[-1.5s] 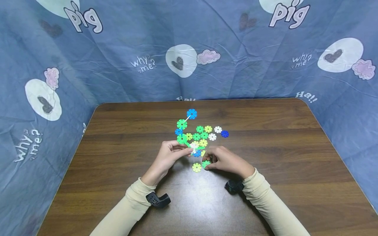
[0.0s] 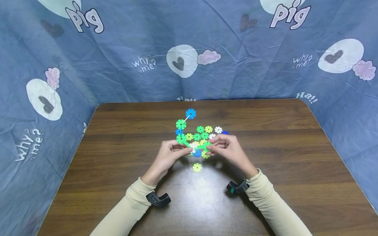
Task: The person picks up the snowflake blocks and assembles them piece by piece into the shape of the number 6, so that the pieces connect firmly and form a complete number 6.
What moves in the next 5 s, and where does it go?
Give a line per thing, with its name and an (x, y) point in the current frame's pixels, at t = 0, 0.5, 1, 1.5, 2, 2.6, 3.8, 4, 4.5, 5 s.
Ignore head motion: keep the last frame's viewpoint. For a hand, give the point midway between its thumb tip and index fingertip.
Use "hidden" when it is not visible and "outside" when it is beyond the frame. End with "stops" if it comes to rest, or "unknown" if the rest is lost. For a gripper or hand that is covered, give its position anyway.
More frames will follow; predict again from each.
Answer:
chain of connected snowflake blocks: (181, 138) (180, 136) (180, 132) (178, 129) (178, 129) (177, 128) (181, 127) (181, 126) (177, 124) (177, 124)
green snowflake block: (206, 146) (205, 146) (200, 148) (196, 148) (196, 148) (195, 147) (194, 150) (194, 149) (193, 146) (193, 145)
yellow snowflake block: (206, 155) (206, 155) (206, 155) (206, 155) (206, 154) (204, 145) (200, 150) (201, 148) (200, 145) (200, 144)
right hand: (202, 146) (202, 146) (199, 149) (196, 151) (199, 153) (202, 146) (198, 150) (197, 147) (194, 153) (194, 153)

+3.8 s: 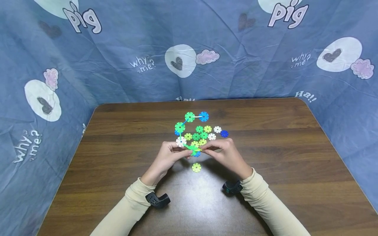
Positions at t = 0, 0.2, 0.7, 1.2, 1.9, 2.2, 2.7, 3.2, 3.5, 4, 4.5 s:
chain of connected snowflake blocks: (180, 127) (180, 126) (176, 124) (176, 124) (176, 124) (174, 123) (175, 123) (175, 123) (175, 124) (175, 122) (181, 117)
green snowflake block: (193, 150) (193, 149) (192, 146) (192, 145) (191, 145) (190, 144) (190, 145) (190, 145) (190, 146) (190, 144) (187, 139)
blue snowflake block: (197, 155) (197, 155) (197, 153) (198, 154) (202, 149) (209, 138) (206, 140) (205, 141) (204, 142) (204, 142) (202, 145)
right hand: (197, 150) (196, 147) (193, 153) (194, 153) (198, 148) (204, 138) (202, 139) (201, 141) (200, 142) (199, 143) (197, 146)

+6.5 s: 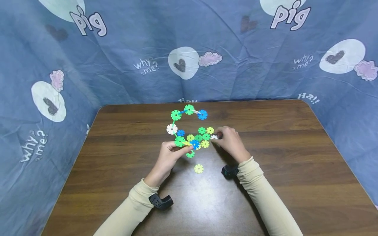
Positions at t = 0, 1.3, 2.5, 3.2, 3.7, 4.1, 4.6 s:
chain of connected snowflake blocks: (176, 115) (181, 116) (184, 114) stops
white snowflake block: (214, 137) (203, 144) stops
white snowflake block: (220, 130) (220, 130) (219, 130) (220, 130) (218, 134) (214, 138) (210, 140)
right hand: (207, 137) (199, 144) (206, 133) (214, 130) (212, 133) (210, 138) (206, 141)

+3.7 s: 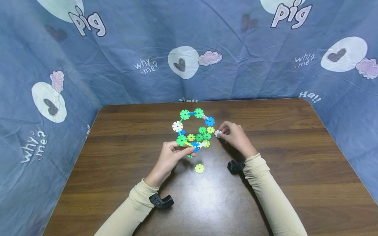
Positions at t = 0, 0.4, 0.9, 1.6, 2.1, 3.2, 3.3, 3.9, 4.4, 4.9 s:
chain of connected snowflake blocks: (185, 115) (184, 114) (185, 115) (185, 115) (187, 114) (193, 112) (192, 112) (192, 111) stops
green snowflake block: (181, 140) (181, 140) (181, 140) (181, 140) (181, 139) (174, 132) (173, 132) (173, 128) stops
yellow snowflake block: (188, 144) (188, 144) (188, 143) (188, 144) (188, 144) (178, 139) (178, 139) (177, 136) stops
blue snowflake block: (196, 147) (195, 146) (195, 147) (195, 147) (194, 147) (183, 144) (182, 144) (180, 141) stops
white snowflake block: (203, 145) (202, 144) (201, 145) (201, 145) (201, 146) (190, 146) (190, 146) (187, 143) stops
white snowflake block: (218, 134) (214, 138) (210, 140) (209, 142) (208, 144) (198, 146) (198, 146) (196, 144) stops
right hand: (213, 133) (211, 138) (206, 141) (204, 143) (203, 145) (195, 147) (194, 147) (193, 166) (199, 146) (219, 133)

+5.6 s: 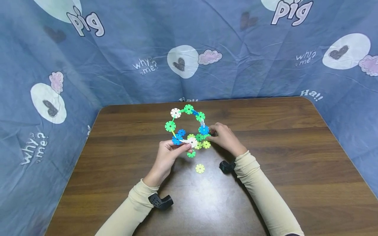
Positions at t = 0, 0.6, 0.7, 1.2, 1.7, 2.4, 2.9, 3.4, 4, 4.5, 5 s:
green snowflake block: (207, 136) (213, 132) (215, 124) (201, 137) (198, 142) stops
yellow snowflake block: (206, 145) (206, 145) (206, 145) (206, 145) (206, 145) (206, 145) (206, 146) (210, 142) (207, 133) (207, 135) (203, 136)
right hand: (201, 136) (207, 131) (209, 126) (198, 138) (195, 141) (197, 137) (200, 146) (205, 141) (204, 131) (201, 132) (199, 134)

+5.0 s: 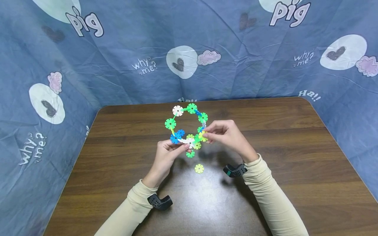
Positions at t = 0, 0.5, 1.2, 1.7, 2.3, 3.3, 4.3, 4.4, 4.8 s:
green snowflake block: (170, 124) (167, 122) (165, 123) (166, 120) (170, 114) (166, 111) (166, 109) (167, 109) (169, 110)
yellow snowflake block: (172, 132) (170, 130) (168, 131) (168, 128) (170, 122) (164, 118) stops
blue snowflake block: (175, 139) (172, 138) (172, 138) (171, 136) (171, 130) (165, 126) stops
white snowflake block: (182, 140) (180, 139) (179, 139) (178, 137) (177, 135) (169, 131) stops
white snowflake block: (190, 143) (188, 141) (188, 140) (187, 140) (185, 138) (175, 137) stops
green snowflake block: (197, 140) (196, 138) (195, 138) (194, 138) (192, 137) (182, 137) stops
yellow snowflake block: (203, 136) (202, 134) (201, 133) (201, 133) (200, 136) (190, 138) stops
yellow snowflake block: (199, 168) (199, 168) (199, 169) (200, 161) (208, 134) (198, 136) stops
left hand: (184, 145) (182, 143) (181, 142) (180, 140) (176, 138) (174, 136) (173, 138) stops
right hand: (198, 135) (205, 125) (194, 165) (195, 158) (200, 136) (189, 137) (191, 136) stops

